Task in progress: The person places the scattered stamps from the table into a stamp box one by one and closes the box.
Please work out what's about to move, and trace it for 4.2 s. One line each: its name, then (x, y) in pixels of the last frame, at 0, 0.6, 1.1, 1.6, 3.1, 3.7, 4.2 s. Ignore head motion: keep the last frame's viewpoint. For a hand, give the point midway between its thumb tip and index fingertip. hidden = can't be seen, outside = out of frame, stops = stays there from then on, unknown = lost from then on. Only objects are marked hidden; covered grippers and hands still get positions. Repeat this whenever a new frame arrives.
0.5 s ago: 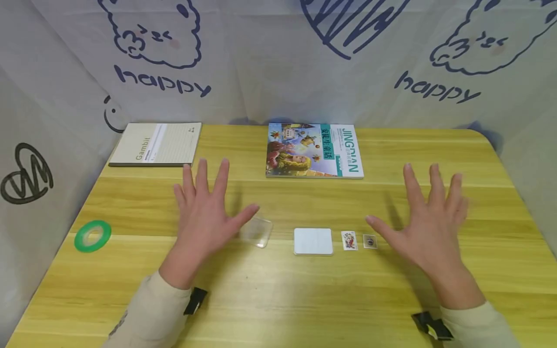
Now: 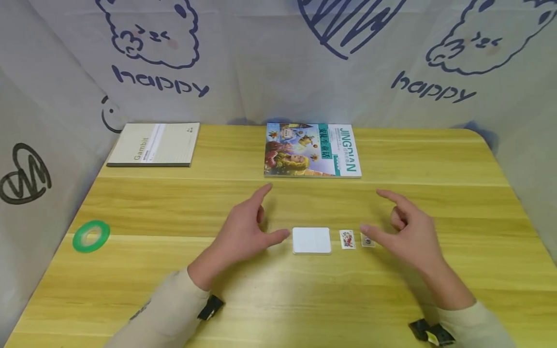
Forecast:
white stamp with red picture: (347, 240) (347, 240) (347, 240) (347, 241) (325, 238) (307, 238) (306, 239)
left hand: (279, 206) (300, 236) (300, 241) (299, 239) stops
right hand: (362, 208) (347, 236) (344, 239) (344, 240) (323, 237) (307, 236) (305, 237)

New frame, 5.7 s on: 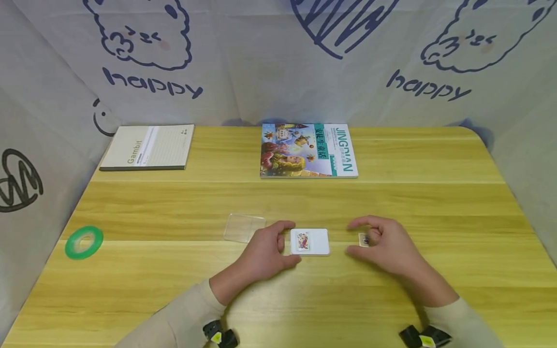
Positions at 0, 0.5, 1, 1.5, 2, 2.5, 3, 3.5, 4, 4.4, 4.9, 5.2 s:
small tan stamp with dark emblem: (365, 240) (365, 240) (366, 240) (365, 243) (365, 246) (366, 243) (350, 240) (328, 242) (324, 241) stops
right hand: (342, 236) (357, 238) (358, 237) (358, 239) (358, 241) (358, 239) (343, 235) (323, 238) (318, 238) stops

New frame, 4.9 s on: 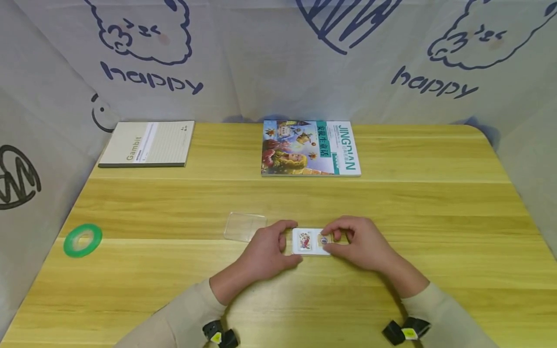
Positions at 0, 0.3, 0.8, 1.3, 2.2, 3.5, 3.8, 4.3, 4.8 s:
clear plastic box lid: (245, 227) (245, 227) (245, 227) (245, 227) (245, 227) (246, 229) (247, 228) (267, 225) (294, 230)
left hand: (297, 238) (297, 238) (297, 238) (297, 238) (291, 239) (237, 226) (238, 227) (255, 227) (280, 231)

